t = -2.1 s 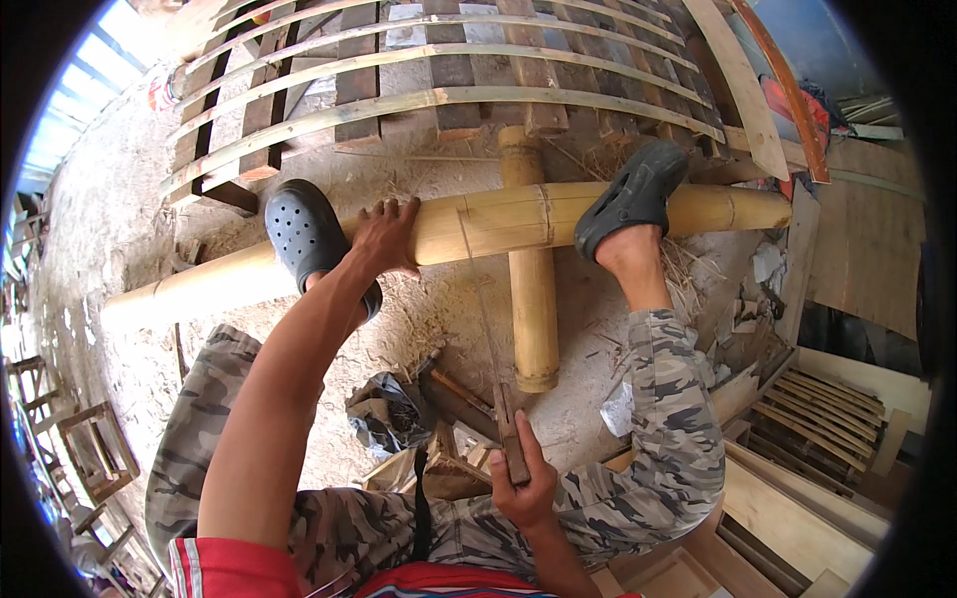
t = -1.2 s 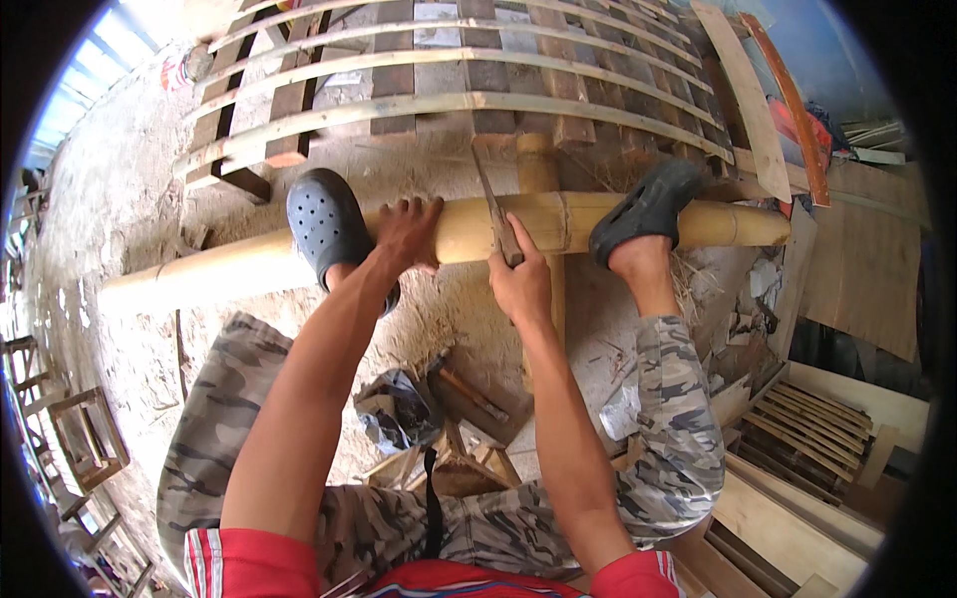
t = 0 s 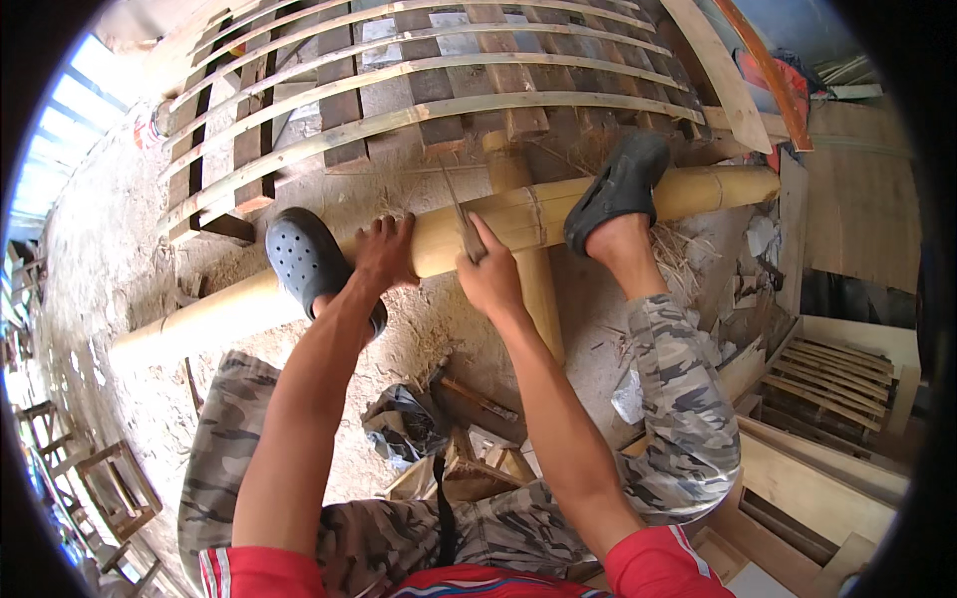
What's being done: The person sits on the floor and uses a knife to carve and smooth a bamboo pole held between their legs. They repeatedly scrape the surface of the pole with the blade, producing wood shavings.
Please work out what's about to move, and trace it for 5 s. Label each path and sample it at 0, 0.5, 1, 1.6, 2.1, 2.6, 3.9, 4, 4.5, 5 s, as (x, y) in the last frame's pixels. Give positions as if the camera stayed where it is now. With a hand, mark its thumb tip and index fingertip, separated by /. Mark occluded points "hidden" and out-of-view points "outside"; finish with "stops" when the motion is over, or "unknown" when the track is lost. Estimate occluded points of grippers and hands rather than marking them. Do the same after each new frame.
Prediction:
hand saw with wooden handle: (459, 212) (466, 210) (464, 208) (460, 204) (480, 303) (487, 344) (466, 281) (463, 211) (470, 277) (479, 338)
right hand: (465, 262)/(473, 221) (461, 256)/(474, 215) (468, 269)/(480, 226) (476, 254)/(486, 213) (489, 364)/(498, 314) (495, 414)/(506, 366) (481, 347)/(493, 304) (469, 267)/(481, 226) (481, 346)/(493, 304) (485, 404)/(500, 363)

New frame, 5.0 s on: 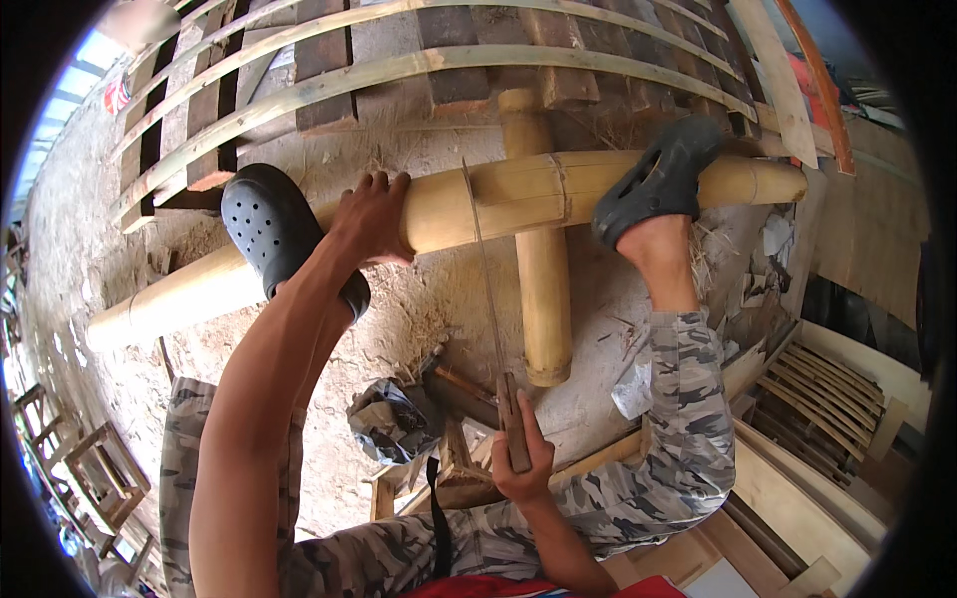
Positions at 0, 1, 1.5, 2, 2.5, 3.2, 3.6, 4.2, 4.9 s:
hand saw with wooden handle: (496, 341) (596, 386) (515, 349) (512, 365) (503, 235) (508, 350) (490, 242) (486, 248) (509, 352)
left hand: (403, 255)/(405, 178) (491, 359)/(523, 318) (422, 262)/(429, 176) (411, 235)/(426, 170) (424, 237)/(443, 172) (407, 232)/(424, 176) (414, 232)/(431, 167) (407, 240)/(422, 185) (403, 231)/(415, 173)
right hand: (498, 416)/(519, 373) (574, 470)/(606, 426) (519, 446)/(537, 401) (510, 450)/(531, 404) (508, 299)/(523, 249) (513, 430)/(532, 376) (496, 306)/(513, 257) (496, 318)/(513, 263) (519, 438)/(536, 381)

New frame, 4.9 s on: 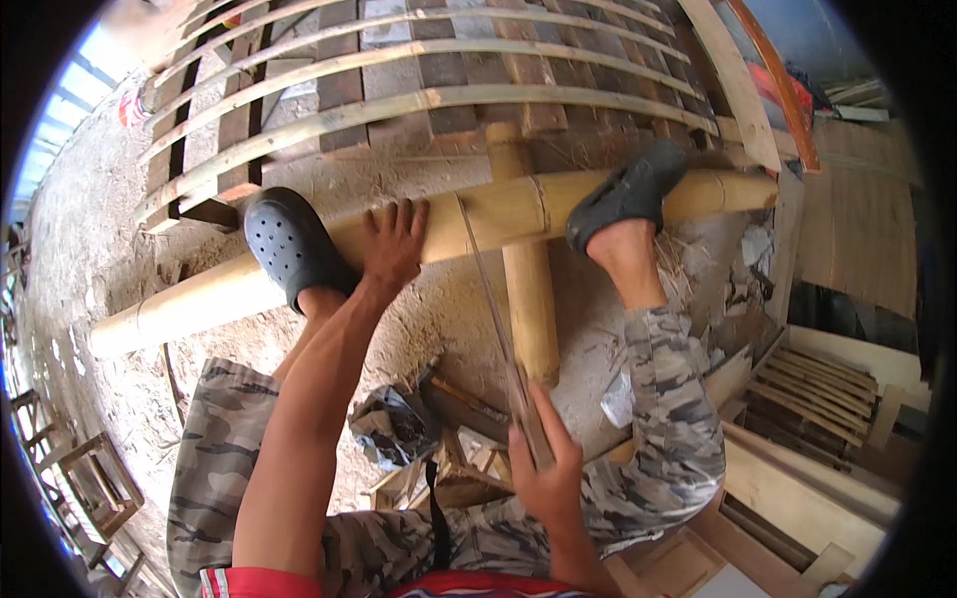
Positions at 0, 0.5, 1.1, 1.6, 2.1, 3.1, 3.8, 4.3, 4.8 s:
hand saw with wooden handle: (504, 344) (504, 315) (502, 294) (495, 319) (487, 259) (480, 197) (484, 235) (478, 214) (521, 392)
left hand: (408, 253)/(420, 200) (416, 253)/(429, 208) (431, 270)/(436, 212) (429, 269)/(426, 197) (431, 255)/(430, 188) (435, 261)/(436, 194) (435, 269)/(432, 202) (433, 262)/(429, 197) (429, 270)/(427, 206)
right hand: (515, 420)/(528, 368) (510, 378)/(524, 329) (508, 367)/(524, 317) (481, 397)/(509, 339) (489, 316)/(506, 259) (473, 233)/(487, 194) (488, 291)/(498, 241) (476, 253)/(492, 211) (525, 475)/(548, 417)

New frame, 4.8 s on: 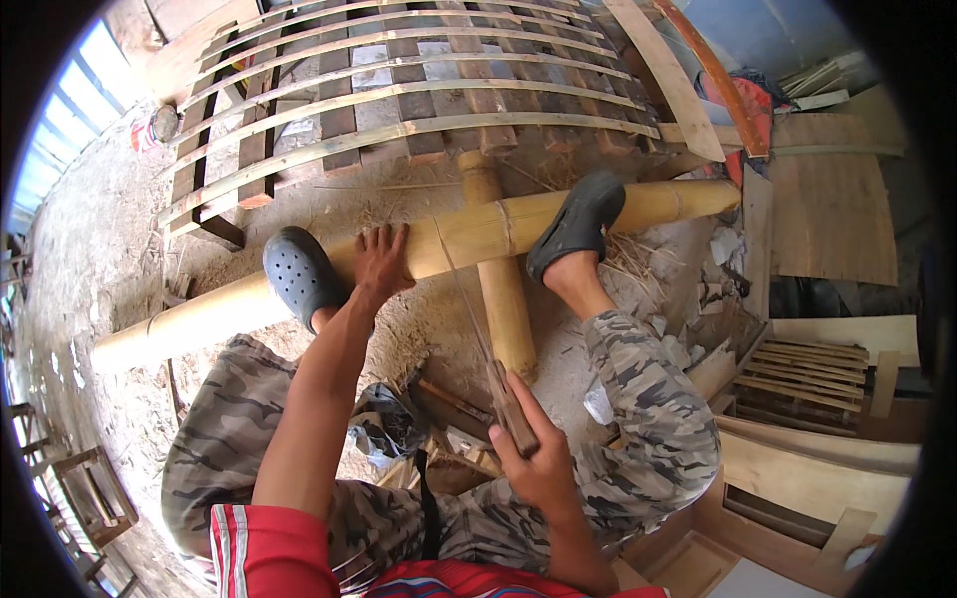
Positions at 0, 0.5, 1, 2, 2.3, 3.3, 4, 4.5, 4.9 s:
hand saw with wooden handle: (484, 353) (551, 371) (573, 363) (566, 355) (554, 362) (511, 383) (483, 390) (439, 256) (451, 292)
long yellow bamboo pole: (437, 244) (431, 243) (416, 245) (417, 266) (417, 263) (440, 268) (430, 274) stops
left hand: (407, 282)/(403, 224) (397, 291)/(394, 224) (367, 299)/(368, 233) (358, 324)/(357, 258) (402, 315)/(374, 247) (422, 305)/(393, 253) (401, 254)/(377, 263) (404, 255)/(392, 262) (401, 251)/(384, 261)
right hand: (496, 429)/(511, 375) (564, 446)/(580, 399) (578, 433)/(590, 383) (566, 423)/(584, 374) (555, 433)/(572, 377) (527, 450)/(541, 408) (488, 454)/(503, 409) (444, 298)/(453, 263) (464, 353)/(473, 313)

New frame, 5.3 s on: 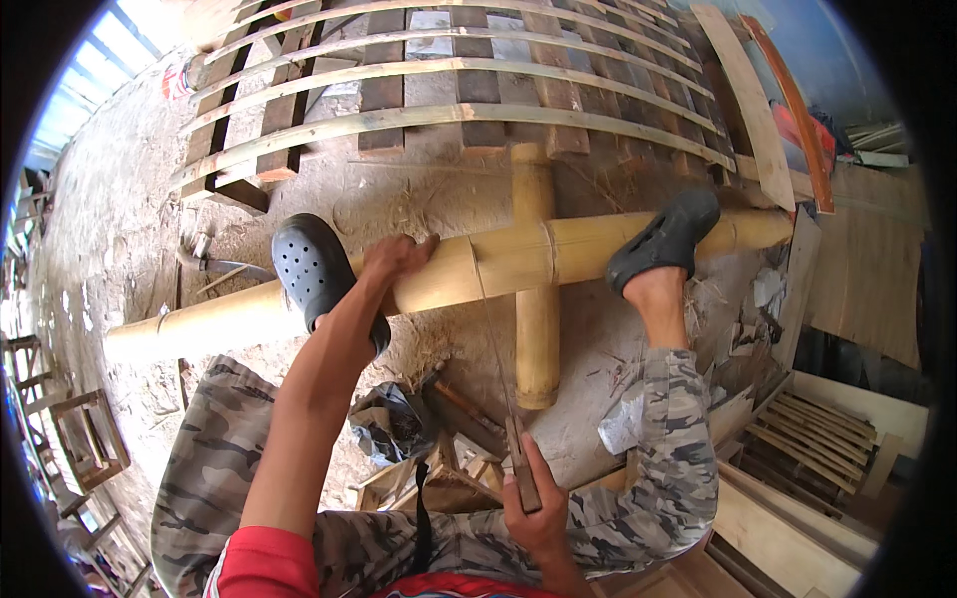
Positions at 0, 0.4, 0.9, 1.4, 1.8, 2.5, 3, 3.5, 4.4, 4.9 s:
hand saw with wooden handle: (507, 401) (481, 265) (487, 258) (493, 241) (483, 267) (506, 391) (497, 370) (484, 292) (494, 364) (501, 382)
left hand: (439, 238)/(412, 254) (438, 236)/(413, 250) (447, 238)/(422, 246) (453, 227)/(428, 242) (445, 241)/(421, 262) (445, 234)/(418, 244) stops
right hand: (511, 476)/(526, 429) (484, 324)/(495, 283) (490, 324)/(499, 281) (495, 290)/(505, 252) (490, 332)/(501, 286) (511, 463)/(528, 415) (497, 449)/(515, 406) (486, 358)/(503, 318) (495, 448)/(514, 410) (500, 463)/(518, 427)

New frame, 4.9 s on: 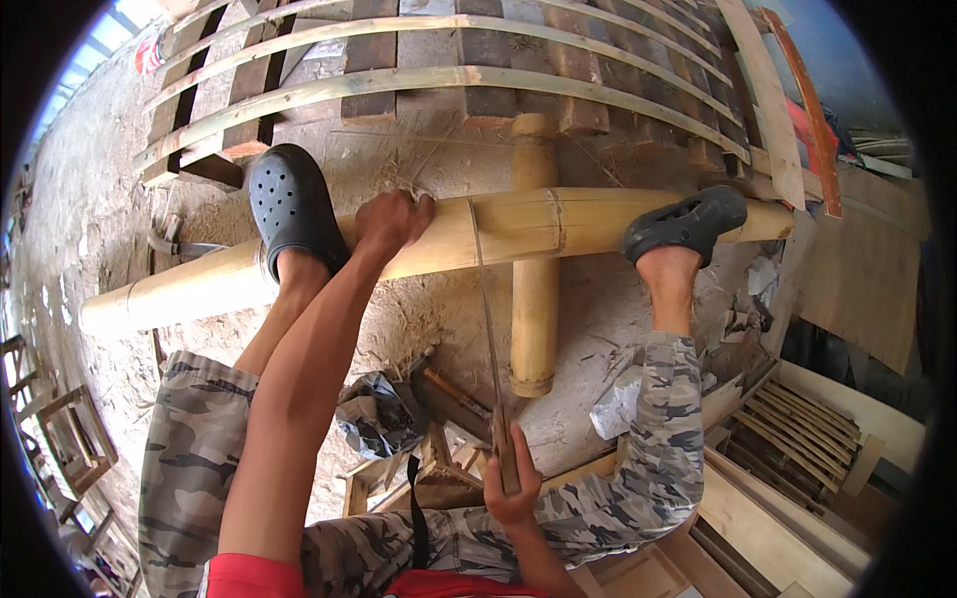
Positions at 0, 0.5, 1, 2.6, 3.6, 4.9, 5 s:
hand saw with wooden handle: (495, 374) (478, 279) (484, 198) (490, 358) (468, 304) (498, 353) (495, 356)
left hand: (426, 196)/(404, 217) (420, 191)/(396, 210) (436, 197)/(423, 201) (417, 211)/(412, 206) (414, 192)/(405, 199) (419, 265)/(428, 195) (415, 256)/(426, 191)
right hand: (494, 460)/(514, 423) (481, 358)/(500, 314) (480, 255)/(495, 214) (492, 429)/(508, 392) (476, 391)/(491, 352) (500, 439)/(519, 403) (496, 442)/(515, 405)

